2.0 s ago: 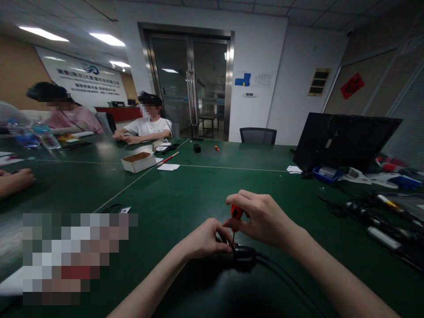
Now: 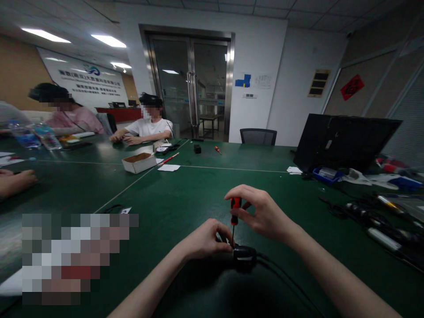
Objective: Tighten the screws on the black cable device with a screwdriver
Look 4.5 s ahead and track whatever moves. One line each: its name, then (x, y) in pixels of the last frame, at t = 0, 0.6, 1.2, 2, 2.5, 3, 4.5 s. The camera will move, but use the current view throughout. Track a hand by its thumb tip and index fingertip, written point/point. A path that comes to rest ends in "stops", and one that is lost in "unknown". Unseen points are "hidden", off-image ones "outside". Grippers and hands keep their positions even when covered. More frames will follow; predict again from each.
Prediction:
red and black screwdriver: (235, 212) (234, 211) (237, 211) (237, 210) (236, 210) (238, 210) (260, 236)
black and silver corded device: (235, 256) (235, 256) (236, 256) (235, 256) (235, 256) (233, 254) (369, 237)
left hand: (231, 252)/(235, 251) (232, 251)/(234, 251) (231, 251)/(234, 251) (231, 252)/(234, 250) (232, 251)/(232, 249) (231, 242)/(231, 244) (222, 226)/(221, 234)
right hand: (235, 211)/(225, 202) (233, 212)/(228, 199) (230, 213)/(233, 199) (232, 210)/(234, 197) (233, 210)/(233, 196) (242, 216)/(238, 219) (247, 253)/(250, 245)

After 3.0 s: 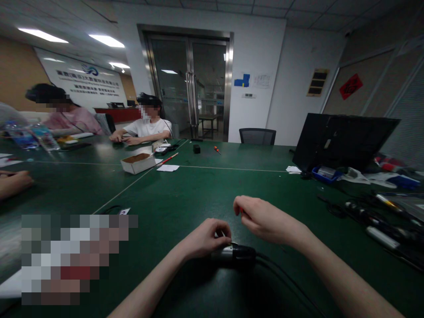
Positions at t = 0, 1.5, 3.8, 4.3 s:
red and black screwdriver: (237, 210) (259, 236) hidden hidden
black and silver corded device: (232, 254) (365, 236) stops
left hand: (230, 242)/(231, 245) (222, 227)/(220, 234) unknown
right hand: (241, 216)/(237, 219) (246, 253)/(249, 245) (243, 236)/(238, 236) (240, 238)/(236, 238)

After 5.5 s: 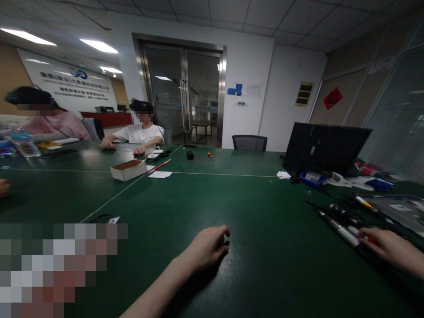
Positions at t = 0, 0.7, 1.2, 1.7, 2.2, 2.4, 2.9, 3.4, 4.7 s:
red and black screwdriver: (372, 239) (368, 239) hidden hidden hidden hidden hidden hidden (245, 251)
black and silver corded device: (346, 235) (346, 235) hidden hidden hidden (347, 235) (316, 232) (247, 247) (216, 259)
left hand: (226, 249)/(229, 240) (226, 250)/(229, 240) (227, 250)/(230, 241) (227, 251)/(230, 242) (226, 251)/(229, 243) (227, 251)/(229, 243) (227, 251)/(230, 243) (233, 263)/(234, 241) (211, 271)/(217, 252)

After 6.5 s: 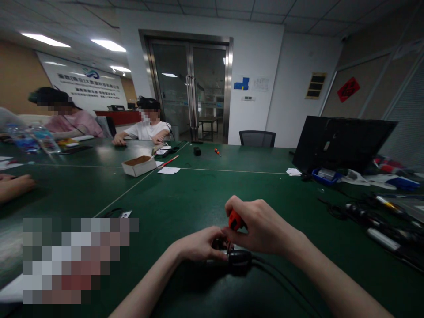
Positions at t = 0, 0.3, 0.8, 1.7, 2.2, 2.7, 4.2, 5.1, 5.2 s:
red and black screwdriver: (234, 223) (233, 223) (233, 223) (231, 231) (231, 230) (231, 231) (241, 217) stops
black and silver corded device: (229, 258) (230, 259) (230, 258) (230, 260) (230, 260) (227, 257) (234, 245) stops
left hand: (226, 264)/(228, 250) (226, 264)/(228, 253) (227, 265)/(229, 255) (225, 264)/(228, 252) (225, 264)/(231, 251) (223, 274)/(235, 246) (230, 254)/(241, 247) (230, 253)/(242, 241) (230, 253)/(242, 241)
right hand: (226, 229)/(228, 219) (226, 229)/(226, 218) (226, 229)/(227, 219) (229, 244)/(221, 228) (226, 238)/(223, 227) (221, 240)/(226, 230) (240, 221)/(235, 213) stops

